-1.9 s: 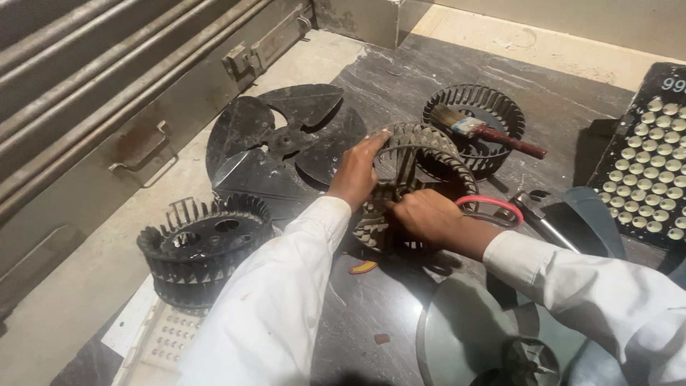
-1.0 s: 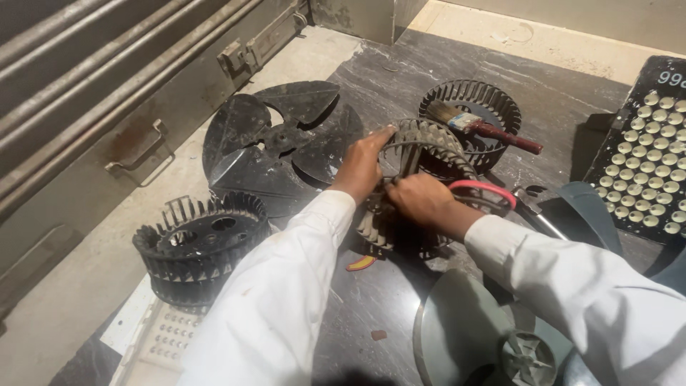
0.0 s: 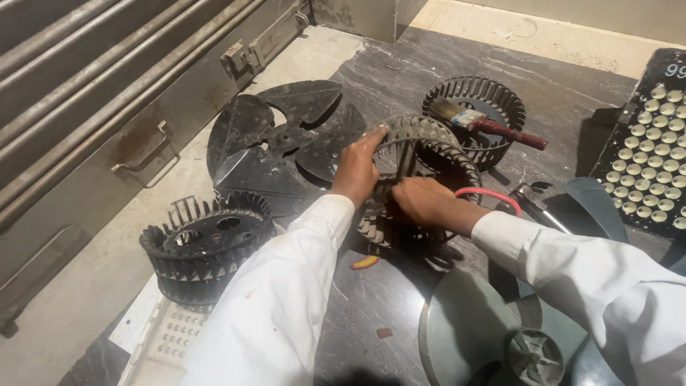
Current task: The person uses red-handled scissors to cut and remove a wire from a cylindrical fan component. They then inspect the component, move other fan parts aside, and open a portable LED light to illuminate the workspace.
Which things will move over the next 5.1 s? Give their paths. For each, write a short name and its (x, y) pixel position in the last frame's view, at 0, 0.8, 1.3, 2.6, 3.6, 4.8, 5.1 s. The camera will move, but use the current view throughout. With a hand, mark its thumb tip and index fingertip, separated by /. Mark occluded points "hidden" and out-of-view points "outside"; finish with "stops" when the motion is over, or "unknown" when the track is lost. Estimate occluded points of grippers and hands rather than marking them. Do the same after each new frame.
dusty cylindrical blower wheel with cross-shaped hub: (416, 181) (414, 180) (424, 189) (432, 201) (438, 195) stops
red-handled scissors: (457, 198) (457, 190) (459, 192) (472, 214) (481, 229) (490, 225) (485, 232)
left hand: (366, 159)/(386, 127) (368, 160)/(383, 127) (374, 160)/(393, 127) (387, 172)/(409, 139) stops
right hand: (401, 197)/(407, 203) (400, 199)/(407, 203) (404, 200)/(412, 204) (410, 217)/(420, 219) (423, 236)/(430, 234) (422, 210)/(423, 209) (413, 223)/(417, 224)

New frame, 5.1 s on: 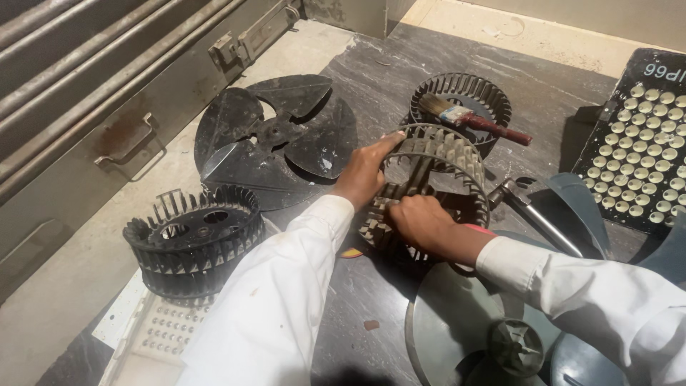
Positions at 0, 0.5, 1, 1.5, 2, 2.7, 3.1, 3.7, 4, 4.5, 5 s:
red-handled scissors: (472, 227) (469, 217) (467, 206) (461, 202) (453, 206) (456, 210) (473, 214) (471, 212) (467, 209) stops
right hand: (402, 218)/(406, 219) (397, 215)/(405, 212) (391, 214)/(389, 207) (392, 202)/(402, 202) (389, 207)/(394, 206) (390, 205)/(395, 208) (390, 209)/(401, 208) (395, 210)/(402, 208) (392, 211)/(399, 207) (387, 210)/(392, 205) (388, 207)/(392, 207)

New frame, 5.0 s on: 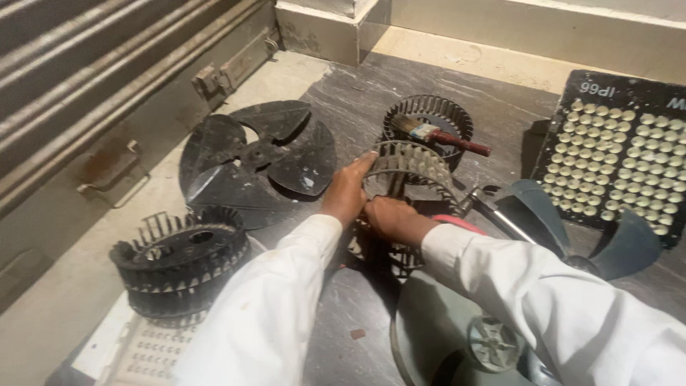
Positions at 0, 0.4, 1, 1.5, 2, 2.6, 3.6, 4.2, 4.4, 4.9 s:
dusty cylindrical blower wheel with cross-shaped hub: (403, 204) (404, 200) (413, 203) (404, 204) (405, 205) (408, 205) (333, 176) (368, 170) (357, 124) (372, 139)
red-handled scissors: (439, 220) (443, 232) (445, 227) (434, 226) hidden hidden (451, 204) (455, 211) stops
left hand: (358, 181)/(376, 152) (357, 183)/(372, 153) (366, 183)/(381, 152) (350, 186)/(368, 150) (352, 185)/(374, 154) (364, 180)/(388, 149) (296, 197)/(291, 194) (318, 171)/(316, 157) (300, 135)/(294, 123) (318, 171)/(309, 129)
right hand: (370, 222)/(374, 222) (373, 224)/(373, 226) (374, 219)/(376, 222) (366, 226)/(370, 228) (367, 226)/(369, 229) (384, 247)/(389, 245) (463, 215)/(470, 210) (426, 131)/(422, 128) (407, 100)/(419, 77) (431, 160)/(430, 128)

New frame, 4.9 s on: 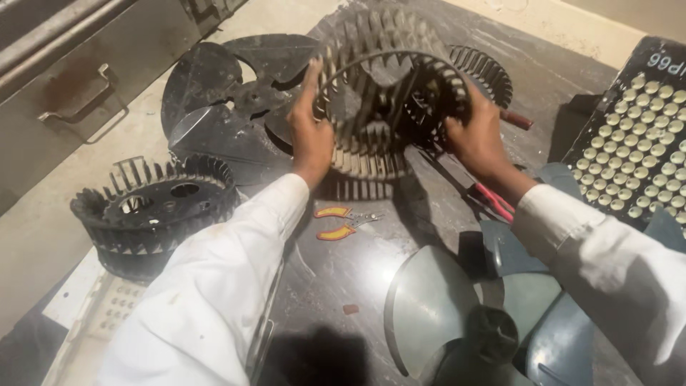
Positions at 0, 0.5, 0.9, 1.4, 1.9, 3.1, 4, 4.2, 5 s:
dusty cylindrical blower wheel with cross-shaped hub: (388, 94) (386, 153) (393, 139) (402, 102) (392, 148) (401, 134) (406, 124) (382, 110) (377, 110)
left hand: (322, 125)/(317, 74) (328, 144)/(321, 97) (338, 145)/(329, 102) (338, 128)/(335, 77) (335, 133)/(335, 86) (399, 159)/(360, 87) (376, 70)/(305, 18) (342, 70)/(287, 81) (368, 154)/(355, 125)
right hand: (451, 127)/(455, 89) (442, 150)/(445, 123) (453, 142)/(455, 103) (464, 132)/(475, 90) (454, 136)/(464, 99) (428, 155)/(439, 86) (472, 81)/(495, 62) (485, 81)/(495, 95) (409, 128)/(435, 102)

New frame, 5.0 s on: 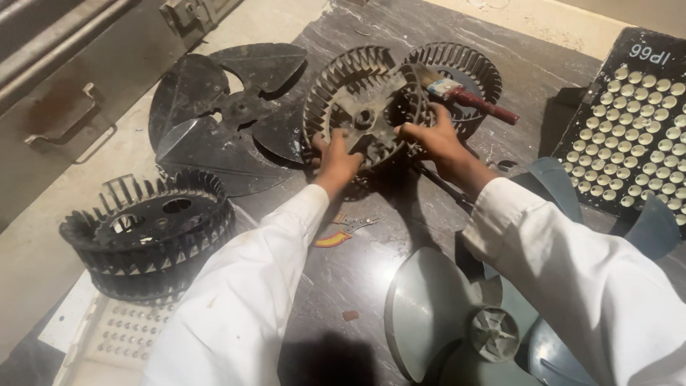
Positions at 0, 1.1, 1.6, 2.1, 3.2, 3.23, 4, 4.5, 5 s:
dusty cylindrical blower wheel with cross-shaped hub: (367, 114) (402, 146) (425, 91) (377, 135) (409, 141) (413, 146) (411, 142) (422, 128) (363, 95)
left hand: (361, 157)/(346, 129) (364, 103)/(351, 99) (359, 20)/(361, 43) (296, 108)/(305, 120) (267, 131)/(284, 160) (273, 129)/(291, 159) (327, 65)/(342, 101) (320, 132)/(322, 154) (366, 120)/(366, 121)
right hand: (399, 129)/(424, 102) (456, 125)/(460, 110) (494, 82)/(527, 37) (470, 131)/(464, 133) (521, 121)/(497, 144) (515, 121)/(491, 142) (481, 69)/(438, 98) (487, 138)/(457, 169) (405, 162)/(408, 167)

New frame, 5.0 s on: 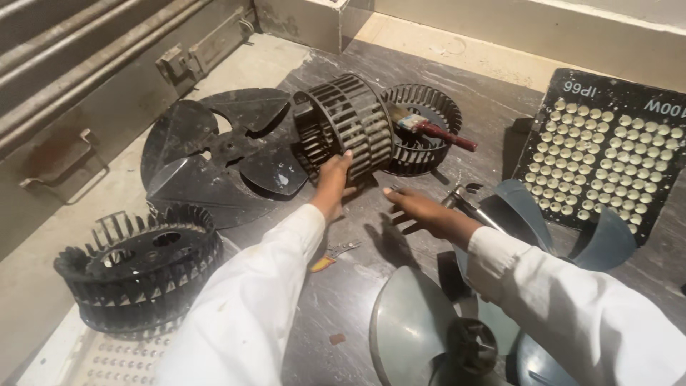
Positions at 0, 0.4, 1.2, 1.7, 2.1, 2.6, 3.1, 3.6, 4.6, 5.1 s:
dusty cylindrical blower wheel with cross-shaped hub: (343, 131) (347, 151) (380, 88) (323, 178) (349, 187) (385, 81) (378, 269) (383, 264) (379, 207) (388, 103)
left hand: (347, 153)/(347, 154) (330, 149)/(315, 150) (273, 25)/(313, 37) (247, 120)/(267, 132) (316, 171)/(294, 161) (308, 24)/(299, 7) (311, 174)/(309, 190) (336, 191)/(348, 219) (321, 165)/(344, 178) (274, 47)/(284, 42)
right hand: (385, 190)/(389, 195) (416, 153)/(407, 160) (486, 59)/(475, 53) (432, 144)/(432, 141) (384, 196)/(403, 181) (472, 102)/(457, 116) (416, 167)/(417, 162) (411, 200)/(398, 234) (409, 166)/(416, 158) (515, 47)/(496, 48)

